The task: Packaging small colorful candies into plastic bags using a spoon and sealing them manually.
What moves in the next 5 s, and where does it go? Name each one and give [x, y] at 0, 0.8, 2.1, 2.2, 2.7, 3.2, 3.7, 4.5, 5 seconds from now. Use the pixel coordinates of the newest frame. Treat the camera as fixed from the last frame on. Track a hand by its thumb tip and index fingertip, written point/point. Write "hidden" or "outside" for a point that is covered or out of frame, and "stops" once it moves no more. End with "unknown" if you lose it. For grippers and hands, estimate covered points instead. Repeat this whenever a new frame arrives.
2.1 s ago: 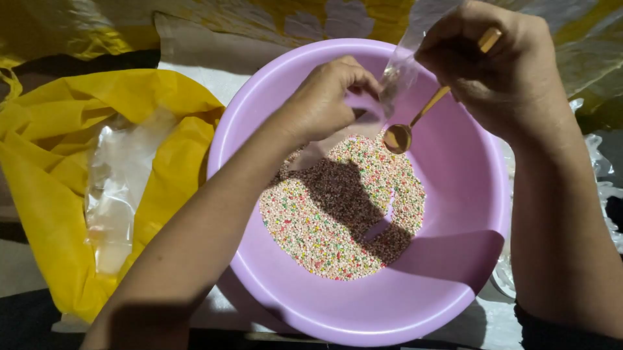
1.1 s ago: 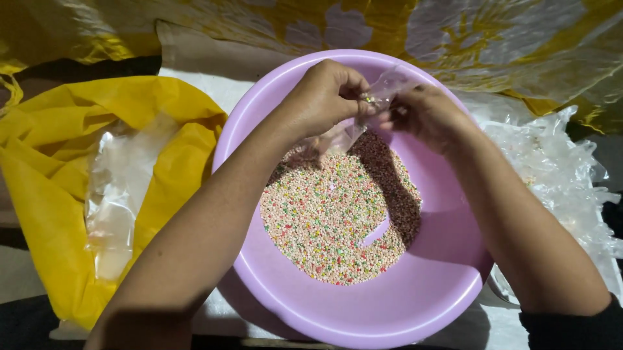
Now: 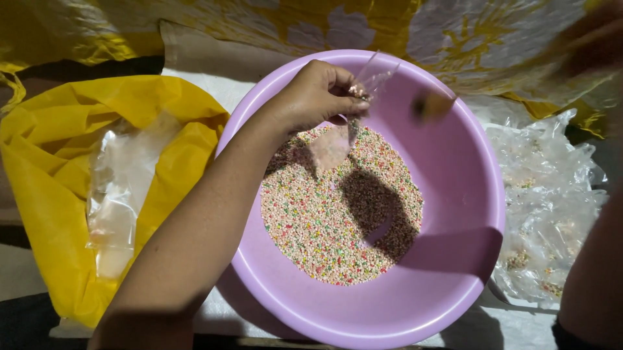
gold metal spoon: [489, 57] [474, 100] [369, 204] stops
small clear plastic bag: [349, 119] [353, 119] [356, 119] [383, 99] [394, 102] [376, 96] [422, 88] [432, 103] [364, 107]
left hand: [367, 107]/[365, 100] [362, 114]/[369, 108] [366, 119]/[375, 104] [377, 129]/[380, 106] [425, 70]/[417, 105] [402, 63]/[389, 95] [424, 96]/[398, 122] [423, 135]/[392, 142] [378, 79]/[368, 78]

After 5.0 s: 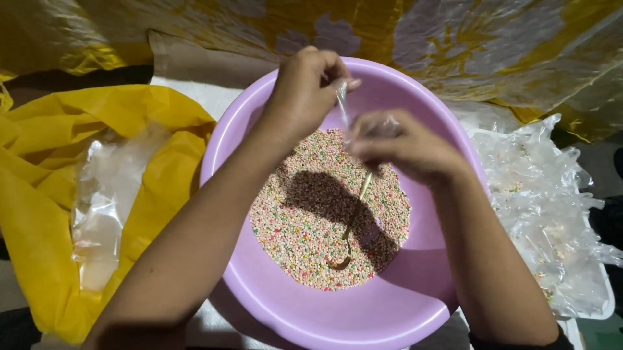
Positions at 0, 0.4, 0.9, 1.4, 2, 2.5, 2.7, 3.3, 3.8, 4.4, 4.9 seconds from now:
gold metal spoon: [355, 210] [355, 210] [355, 210] [355, 210] [355, 210] [355, 210] [355, 210] [355, 210] [355, 210] [350, 222] [404, 152]
small clear plastic bag: [346, 115] [361, 117] [369, 102] [375, 78] [367, 77] [359, 73] [365, 75] [467, 74] hidden hidden hidden
left hand: [360, 87]/[350, 86] [375, 115]/[360, 111] [371, 101]/[365, 94] [362, 89]/[361, 90] [365, 75]/[363, 81] [367, 79]/[359, 103] [375, 92]/[372, 107] [379, 99]/[372, 63] [138, 185]/[138, 170] [131, 178]/[124, 159] [141, 156]/[146, 149]
right hand: [356, 147]/[363, 151] [359, 114]/[365, 106] [378, 96]/[384, 89] [403, 75]/[417, 60] [370, 98]/[366, 102] [374, 89]/[376, 86] [372, 94]/[380, 87] [504, 70]/[515, 58] [501, 169]/[489, 158] [375, 201]/[374, 205] [426, 147]/[422, 152]

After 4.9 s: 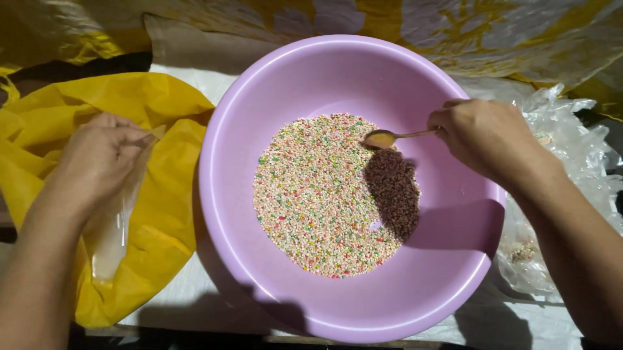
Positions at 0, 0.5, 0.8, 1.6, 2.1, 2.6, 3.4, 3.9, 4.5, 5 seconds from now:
gold metal spoon: [414, 134] [381, 161] [392, 160] [394, 162] [401, 146] [384, 154] [385, 147] [381, 152] [385, 115] [379, 123]
small clear plastic bag: [122, 204] [113, 184] [114, 182] [201, 159] [282, 138] [43, 196] [260, 118] [297, 145] [285, 144] [285, 144]
left hand: [146, 144]/[151, 136] [137, 114]/[100, 115] [122, 115]/[130, 114] unknown
right hand: [438, 128]/[434, 133] [409, 163]/[399, 164] [423, 163]/[411, 162] [425, 165]/[413, 166] [438, 166]/[419, 150] [415, 168]/[401, 158] [426, 150]/[413, 146] [414, 169]/[403, 157] [378, 88]/[375, 100] [374, 93]/[369, 104]

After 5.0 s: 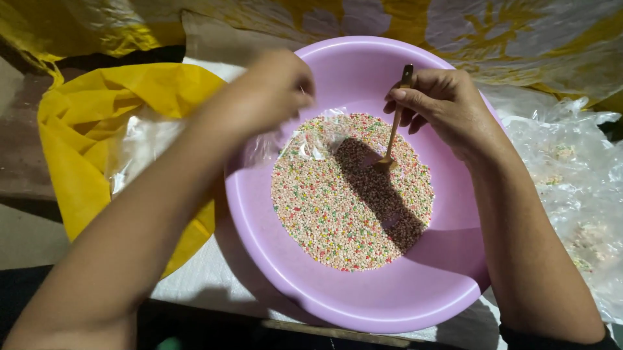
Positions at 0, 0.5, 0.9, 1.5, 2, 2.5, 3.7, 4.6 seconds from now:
gold metal spoon: [395, 122] [394, 123] [400, 125] [391, 108] [389, 128] [503, 65] [381, 168] [493, 28]
small clear plastic bag: [300, 139] [317, 146] [340, 134] [344, 117] [342, 111] [352, 116] [364, 109] [369, 118]
left hand: [305, 101]/[311, 109] [324, 123]/[331, 121] [371, 104]/[370, 102] [372, 79]/[371, 73] [376, 77]/[351, 71] [366, 90]/[369, 69] [369, 84]/[371, 47] [377, 88]/[375, 53]
right hand: [392, 94]/[386, 103] [390, 93]/[386, 105] [385, 111]/[382, 86] [408, 78]/[391, 85] [410, 86]/[406, 95] outside/[573, 23] [402, 122]/[396, 138] outside

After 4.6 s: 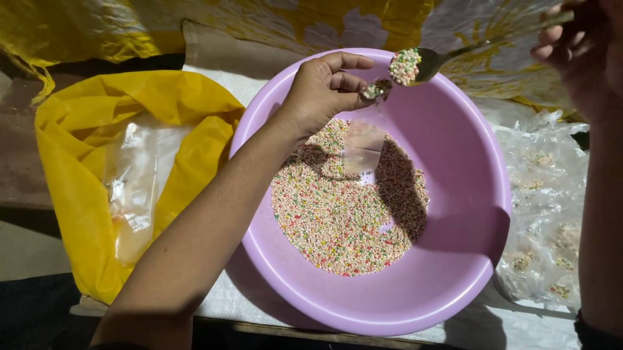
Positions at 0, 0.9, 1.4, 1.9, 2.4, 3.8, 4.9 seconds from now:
gold metal spoon: [479, 46] [354, 260] [371, 219] stops
small clear plastic bag: [367, 128] [372, 124] [377, 138] [403, 130] [422, 84] [431, 96] [389, 92]
left hand: [374, 100]/[372, 67] [377, 102]/[381, 68] [379, 119]/[394, 83] [378, 122]/[396, 81] [375, 94]/[393, 71] [420, 116]/[414, 136] [371, 67]/[358, 72]
right hand: outside/[561, 8] [380, 297]/[359, 284] [462, 157]/[444, 152] [427, 76]/[447, 75] [501, 30]/[498, 34] [615, 33]/[619, 21] [408, 121]/[410, 124]

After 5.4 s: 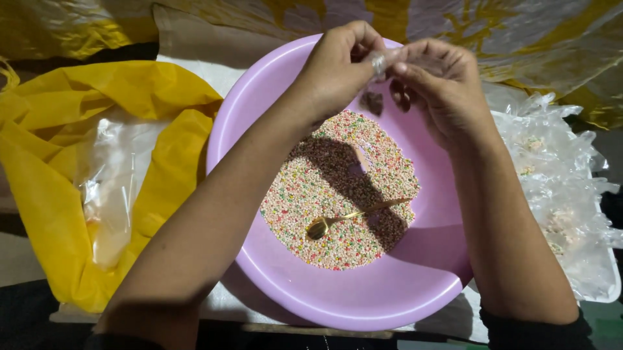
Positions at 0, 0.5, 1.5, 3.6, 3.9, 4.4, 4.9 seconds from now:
small clear plastic bag: [380, 70] [391, 57] [378, 41] hidden hidden hidden hidden
small clear plastic bag: hidden hidden hidden [113, 203] [113, 203] [112, 190] [362, 96]
left hand: [387, 59]/[385, 58] [400, 56]/[400, 50] [375, 39]/[376, 45] [124, 152]/[126, 149] [143, 153]/[119, 139] [105, 123]/[102, 127] [375, 30]/[379, 35]
right hand: [392, 69]/[397, 64] [414, 41]/[422, 32] [369, 70]/[380, 58] [537, 146]/[539, 134] [413, 221]/[396, 201] [399, 204]/[390, 197] [422, 59]/[395, 45]

